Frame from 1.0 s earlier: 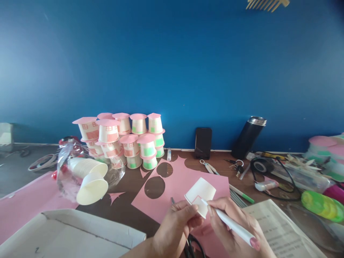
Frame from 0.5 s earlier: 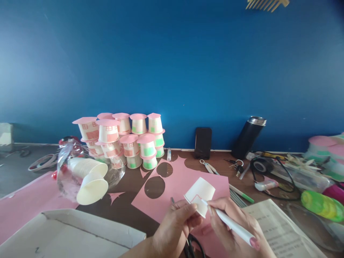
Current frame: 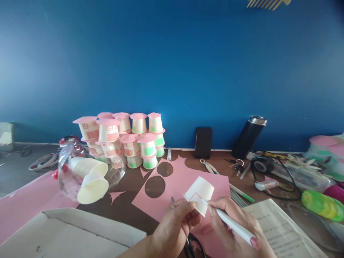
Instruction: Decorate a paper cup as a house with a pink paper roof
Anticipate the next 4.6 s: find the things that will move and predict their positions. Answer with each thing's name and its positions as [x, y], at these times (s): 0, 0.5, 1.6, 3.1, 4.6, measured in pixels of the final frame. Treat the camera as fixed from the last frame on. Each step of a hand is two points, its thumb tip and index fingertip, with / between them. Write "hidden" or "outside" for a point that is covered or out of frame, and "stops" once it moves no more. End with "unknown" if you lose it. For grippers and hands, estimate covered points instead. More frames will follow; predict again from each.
left hand: [194, 200]/[195, 203] [193, 199]/[193, 200] [189, 197]/[188, 199] stops

